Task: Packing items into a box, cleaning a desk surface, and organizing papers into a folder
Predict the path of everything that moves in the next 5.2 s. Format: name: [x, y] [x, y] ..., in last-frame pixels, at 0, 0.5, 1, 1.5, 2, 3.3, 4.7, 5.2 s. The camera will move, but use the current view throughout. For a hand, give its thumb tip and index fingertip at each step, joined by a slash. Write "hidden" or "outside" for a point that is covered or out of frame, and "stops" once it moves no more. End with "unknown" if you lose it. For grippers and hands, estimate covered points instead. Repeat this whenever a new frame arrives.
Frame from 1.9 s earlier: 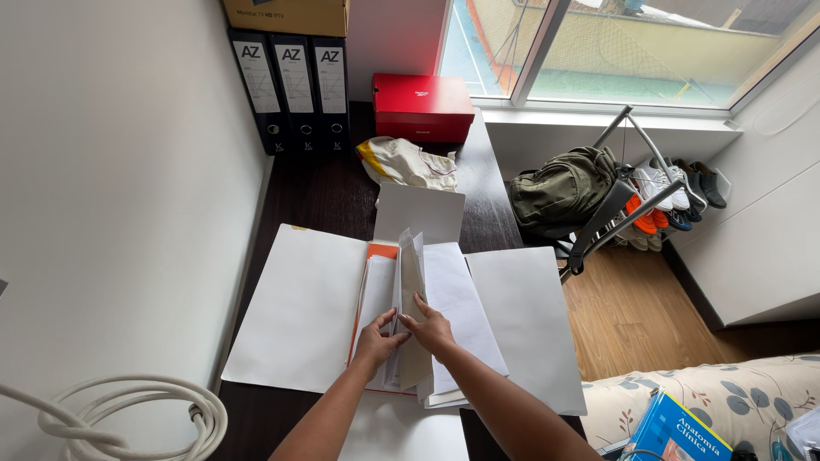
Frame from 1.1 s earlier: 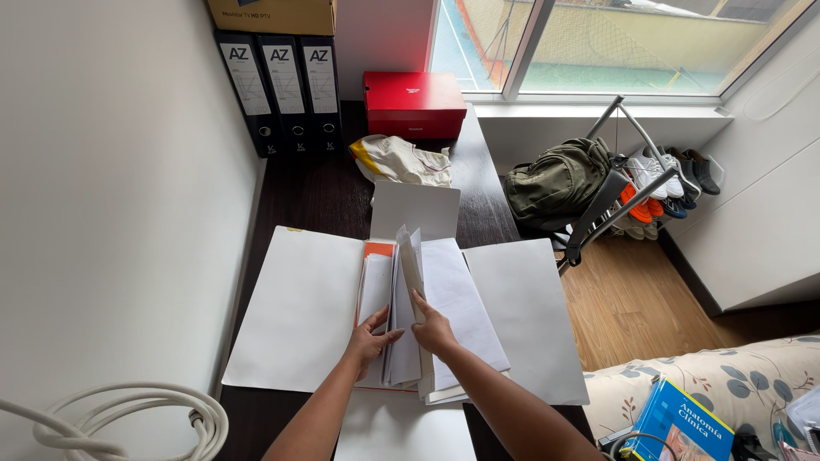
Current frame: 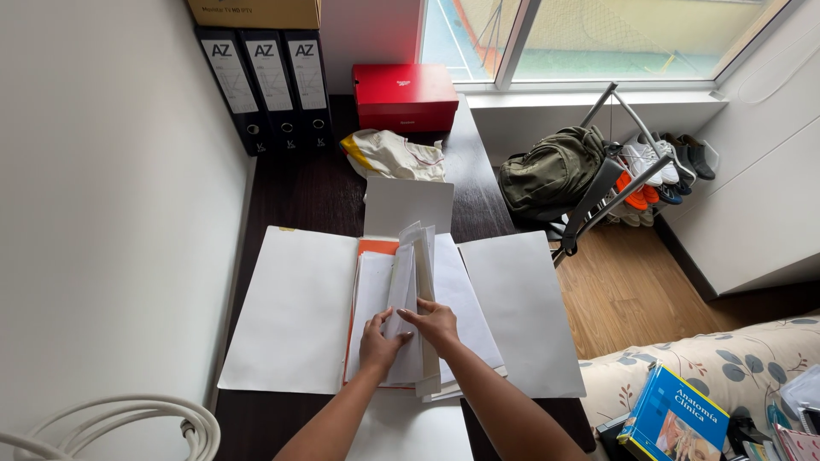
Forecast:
left hand: [410, 332]/[391, 308] [366, 325]/[354, 308] [391, 325]/[405, 324] [383, 323]/[374, 317] [373, 332]/[351, 318] [362, 328]/[364, 325] unknown
right hand: [397, 310]/[417, 300] [421, 305]/[419, 315] [396, 305]/[408, 307] [408, 322]/[396, 302] [400, 321]/[407, 307] [450, 305]/[481, 286] unknown

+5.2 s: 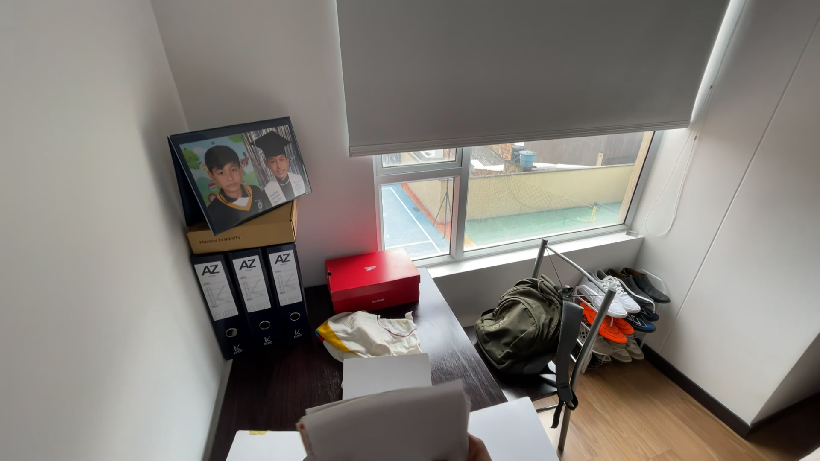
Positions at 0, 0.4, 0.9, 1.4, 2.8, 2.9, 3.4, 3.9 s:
stack of papers: hidden hidden [389, 446] [391, 457] outside stops

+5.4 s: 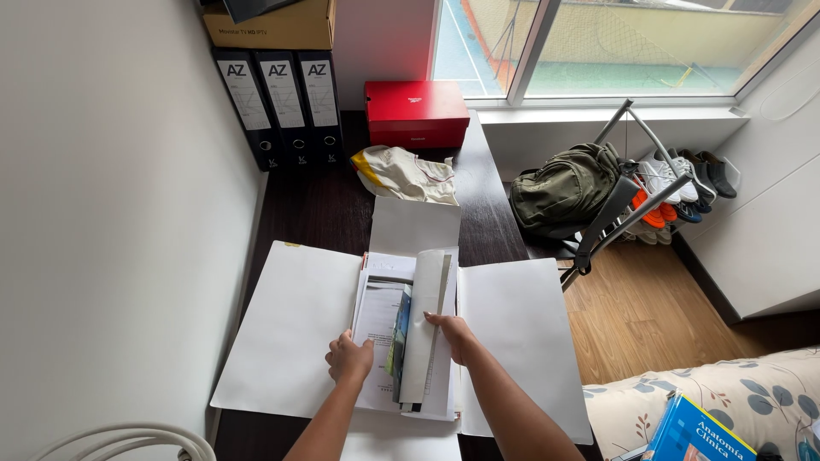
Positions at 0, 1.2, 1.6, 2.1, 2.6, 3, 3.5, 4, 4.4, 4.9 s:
left hand: [369, 339]/[348, 333] [364, 353]/[351, 337] [367, 355]/[359, 337] [369, 348]/[353, 332] [376, 353]/[358, 334] [395, 359]/[385, 338] [425, 361]/[420, 329] [419, 361]/[402, 336] [375, 348]/[361, 327] [368, 339]/[364, 336]
right hand: [424, 313]/[428, 321] [417, 320]/[425, 325] [419, 321]/[427, 326] [418, 320]/[426, 327] [420, 324]/[426, 334] [420, 328]/[423, 333] [424, 324]/[425, 341] [424, 339]/[424, 343] [423, 337]/[428, 339] [429, 325]/[437, 323]

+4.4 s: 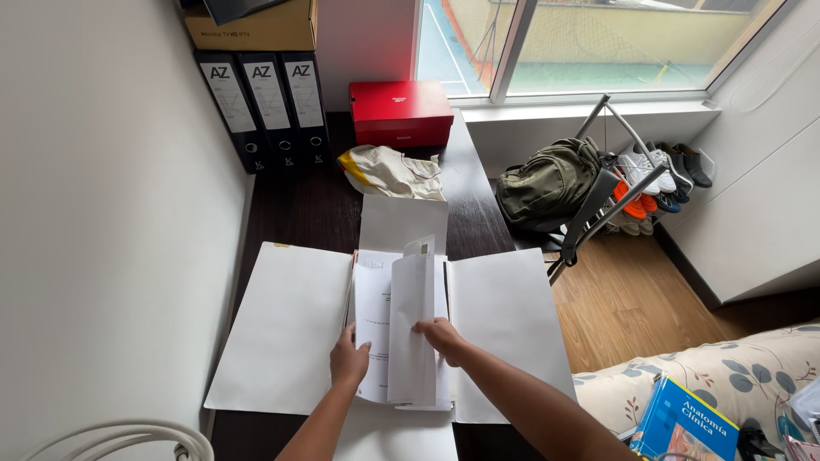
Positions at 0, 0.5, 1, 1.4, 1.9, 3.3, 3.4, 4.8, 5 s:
stack of papers: [401, 327] [407, 325] [398, 330] [403, 333] [403, 333] [403, 333] [390, 325] [389, 295] [392, 277]
printed white sheet: [375, 323] [384, 320] [298, 237] [388, 311] [393, 310] [400, 353] [399, 353] hidden hidden
left hand: [366, 343]/[352, 324] [359, 335]/[355, 332] [243, 274]/[239, 273] [352, 337]/[337, 317] [382, 306]/[384, 304] [366, 345]/[343, 327] [369, 348]/[346, 332] [383, 311]/[378, 289] [380, 300]/[375, 294]
right hand: [413, 329]/[419, 332] [419, 317]/[427, 315] [391, 306]/[401, 319] [435, 315]/[439, 316] [407, 306]/[412, 301] [410, 375]/[403, 345] [411, 378]/[404, 347] [442, 307]/[445, 290] [433, 317]/[441, 299]

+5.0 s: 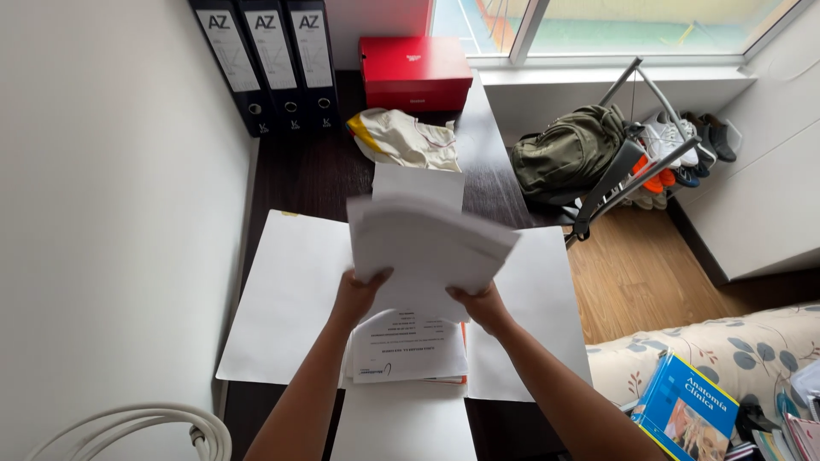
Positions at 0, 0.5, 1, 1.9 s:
stack of papers: [420, 262] [415, 256] [411, 309] [413, 305]
left hand: [392, 274]/[386, 267] [390, 293]/[381, 295] [370, 332]/[359, 322] [381, 319]/[371, 304]
right hand: [446, 292]/[453, 273] [443, 297]/[452, 279] [436, 334]/[453, 308] [434, 329]/[469, 294]

